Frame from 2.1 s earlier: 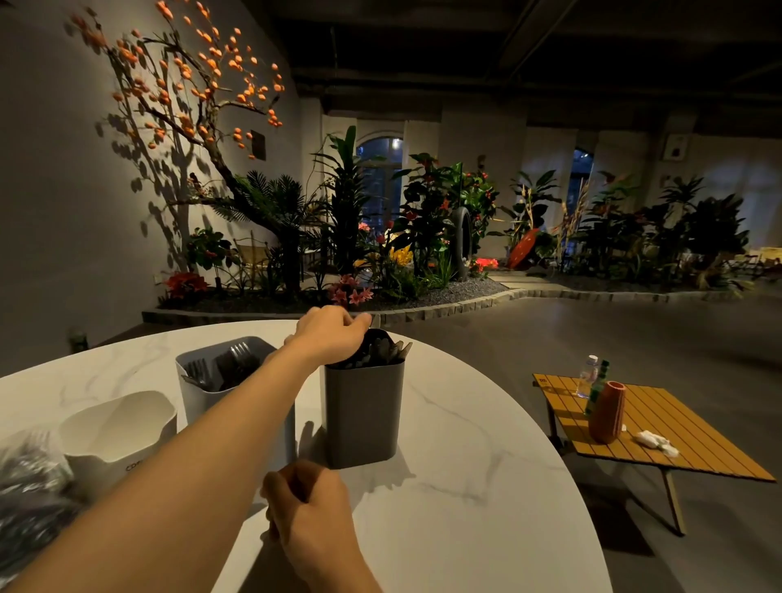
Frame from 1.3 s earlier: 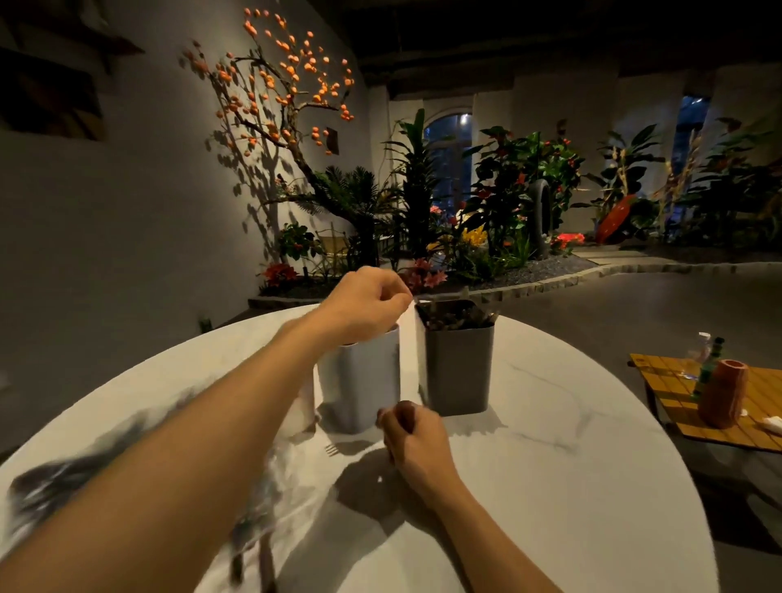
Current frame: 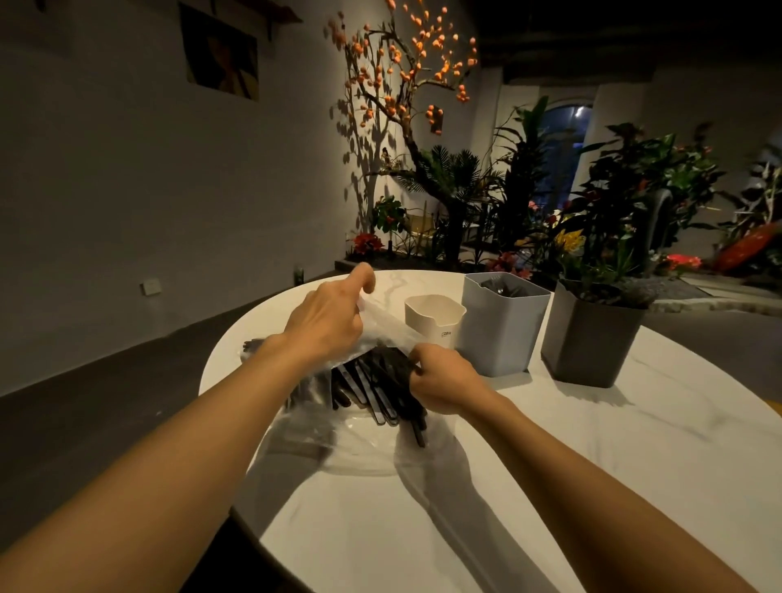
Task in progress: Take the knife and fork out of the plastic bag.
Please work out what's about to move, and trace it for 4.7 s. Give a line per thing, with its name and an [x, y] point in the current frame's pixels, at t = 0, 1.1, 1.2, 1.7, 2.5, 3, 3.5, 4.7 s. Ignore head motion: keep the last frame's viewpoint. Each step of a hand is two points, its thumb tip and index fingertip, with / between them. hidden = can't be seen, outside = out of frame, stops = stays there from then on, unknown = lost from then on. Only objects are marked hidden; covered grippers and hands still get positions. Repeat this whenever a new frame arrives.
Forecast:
clear plastic bag of black cutlery: [348, 391] [331, 376] [331, 375] [330, 381] [340, 380] [337, 388] [341, 384] [334, 376]
bunch of black forks and knives: hidden hidden [368, 365] [371, 372] [395, 381] [411, 391] [452, 402] [549, 314]
left hand: [353, 306]/[369, 294] [331, 361]/[361, 310] [333, 361]/[361, 311] [341, 366]/[359, 318] [348, 357]/[369, 321] [348, 362]/[364, 345] [373, 339]/[388, 339] [620, 341]/[565, 315]
right hand: [415, 377]/[405, 366] [346, 379]/[387, 346] [356, 379]/[388, 348] [369, 381]/[387, 356] [389, 376]/[394, 380] [392, 374]/[405, 383] [427, 393]/[437, 402] [527, 350]/[523, 312]

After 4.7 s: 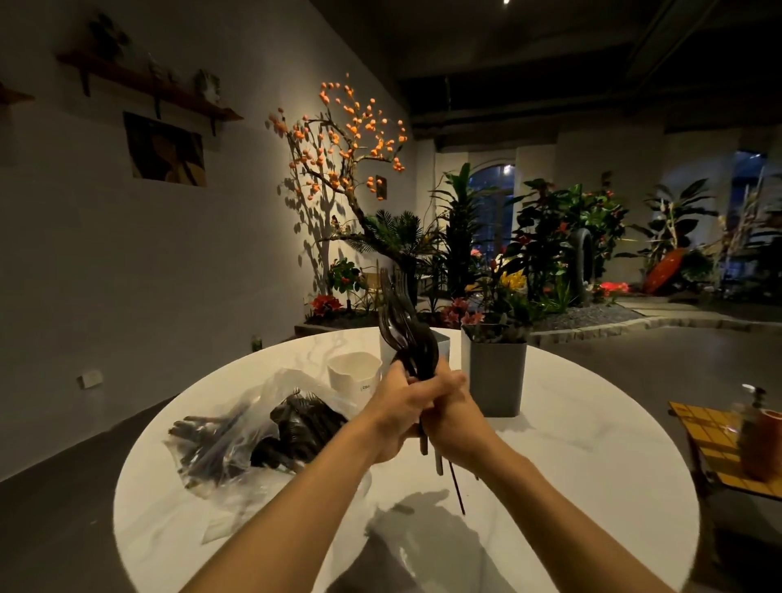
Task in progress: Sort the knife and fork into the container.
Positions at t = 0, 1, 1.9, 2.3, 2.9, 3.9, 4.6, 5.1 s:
bunch of black forks and knives: [418, 361] [425, 379] [415, 393] [400, 385] [401, 401] [408, 426] [409, 429] [396, 420]
few black plastic forks: hidden hidden hidden hidden hidden [433, 413] [447, 413] [453, 381]
left hand: [466, 375]/[436, 359] [454, 376]/[445, 365] [438, 396]/[428, 385] [421, 379]/[420, 369] [424, 400]/[432, 409] [426, 423]/[447, 428] [429, 420]/[441, 421] [414, 409]/[421, 415]
right hand: [405, 393]/[398, 362] [409, 393]/[420, 373] [391, 424]/[404, 395] [401, 454]/[406, 388] [417, 393]/[411, 398] [426, 398]/[426, 402] [433, 393]/[428, 409] [445, 367]/[439, 378]

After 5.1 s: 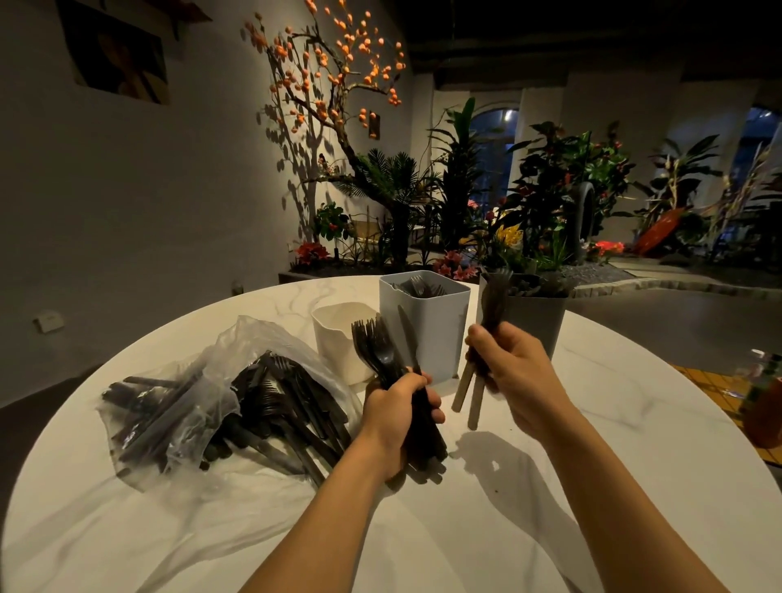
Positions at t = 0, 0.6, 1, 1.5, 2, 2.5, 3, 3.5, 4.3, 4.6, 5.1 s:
bunch of black forks and knives: [402, 391] [394, 382] [390, 383] [393, 396] [401, 385] [394, 398] [392, 398] [383, 388] [381, 386] [382, 385] [386, 395]
few black plastic forks: [483, 345] [444, 268] hidden hidden hidden hidden hidden hidden hidden hidden hidden
few black plastic forks: hidden hidden hidden hidden [426, 374] [438, 379] [469, 360] [476, 236] [441, 268] hidden hidden
left hand: [426, 378]/[434, 386] [422, 378]/[427, 379] [417, 377]/[424, 377] [402, 369]/[421, 377] [436, 376]/[439, 372] [423, 369]/[433, 386] [422, 371]/[415, 390] [412, 363]/[406, 378] [409, 361]/[401, 379] [407, 359]/[401, 381] [406, 372]/[415, 385]
right hand: [473, 327]/[463, 340] [427, 273]/[430, 294] [429, 288]/[460, 239] [355, 355]/[387, 363] [412, 349]/[404, 356] [431, 351]/[418, 353] [443, 326]/[437, 340] [474, 213]/[460, 227] [423, 268]/[455, 238] [413, 283]/[415, 285] [352, 347]/[396, 337]

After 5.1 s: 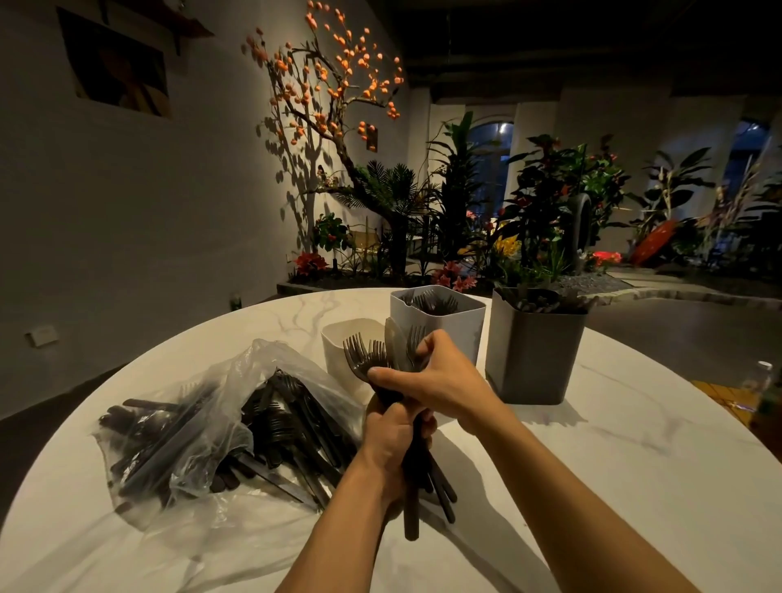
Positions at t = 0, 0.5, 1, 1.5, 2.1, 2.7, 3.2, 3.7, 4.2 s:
few black plastic forks: hidden hidden [436, 387] [435, 357] [467, 293] [467, 283] hidden hidden hidden
few black plastic forks: hidden hidden hidden hidden hidden hidden hidden [431, 346] [395, 369]
left hand: [423, 393]/[434, 407] [430, 403]/[431, 395] [431, 374]/[434, 409] [430, 375]/[444, 401] [423, 372]/[427, 392] [428, 373]/[432, 389] [428, 373]/[428, 397] [423, 374]/[434, 392] [394, 400]/[425, 404]
right hand: [368, 368]/[412, 356] [397, 367]/[412, 359] [431, 341]/[424, 343] [449, 324]/[445, 306] [474, 279]/[464, 277] [471, 303]/[458, 300] [448, 292]/[449, 290] [411, 322]/[422, 338] [366, 379]/[384, 376]

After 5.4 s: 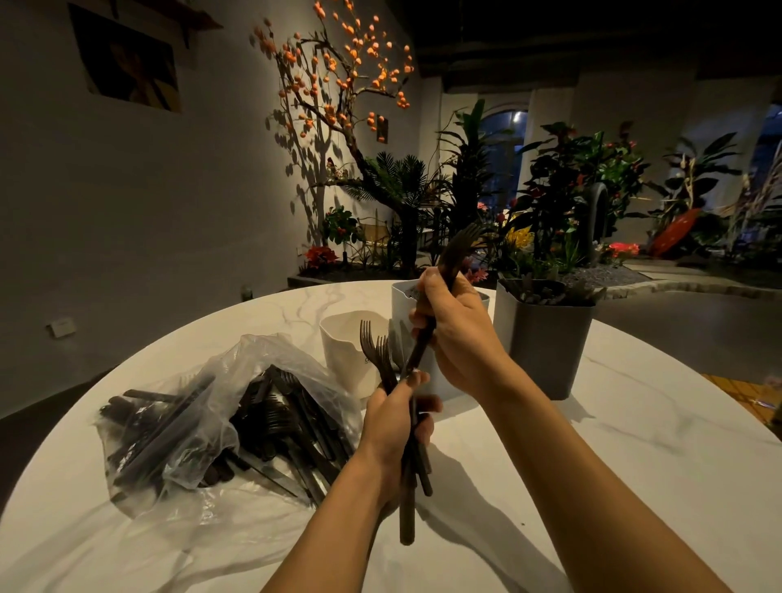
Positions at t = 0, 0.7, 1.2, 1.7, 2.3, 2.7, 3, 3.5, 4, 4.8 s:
bunch of black forks and knives: [401, 410] [390, 405] [390, 407] [391, 408] [388, 407] [385, 365] [294, 276] [376, 280] [432, 300] [438, 308]
few black plastic forks: [436, 300] [430, 319] [487, 265] [457, 292] hidden hidden hidden hidden hidden hidden
left hand: [417, 376]/[427, 383] [412, 366]/[413, 377] [410, 364]/[416, 369] [414, 365]/[421, 372] [402, 361]/[418, 370] [386, 318]/[408, 336] [288, 230]/[317, 246] [378, 249]/[408, 272] [453, 331]/[453, 313] [444, 284]/[475, 303]
right hand: [427, 272]/[418, 286] [422, 317]/[419, 331] [477, 263]/[477, 258] [447, 293]/[458, 279] [425, 312]/[432, 276] [394, 294]/[412, 338] [408, 283]/[382, 336] [433, 267]/[424, 299] [391, 280]/[401, 286] [430, 275]/[406, 287]

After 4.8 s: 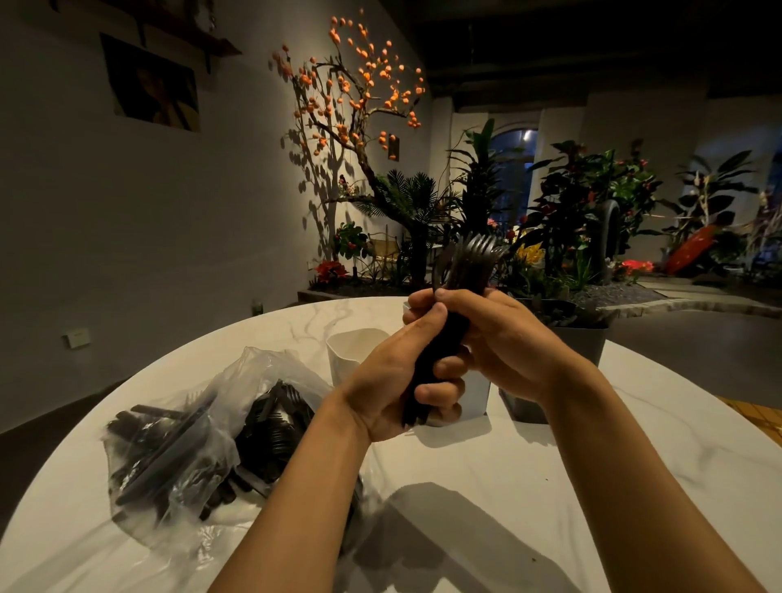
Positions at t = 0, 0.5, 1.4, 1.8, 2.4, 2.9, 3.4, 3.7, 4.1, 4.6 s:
bunch of black forks and knives: [445, 330] [430, 318] [432, 339] [394, 344] [417, 337] [410, 334] [421, 324] [421, 327] [424, 338] [430, 347]
few black plastic forks: hidden [462, 294] [478, 309] [509, 285] [458, 294] hidden hidden hidden hidden hidden
few black plastic knives: hidden hidden hidden hidden hidden hidden [451, 308] [460, 320] [591, 246] [555, 298]
left hand: [450, 306]/[483, 326] [436, 310]/[454, 305] [459, 341]/[460, 330] [409, 328]/[420, 339] [429, 324]/[444, 335] [416, 324]/[435, 341] [436, 307]/[457, 333] [438, 319]/[454, 339] [436, 328]/[457, 353] [442, 331]/[463, 359]
right hand: [437, 296]/[413, 307] [455, 287]/[445, 304] [492, 267]/[463, 299] [534, 262]/[527, 260] [438, 299]/[448, 291] [440, 300]/[440, 301] [444, 288]/[432, 299] [461, 293]/[451, 310] [599, 221]/[587, 232] [541, 304]/[554, 320]

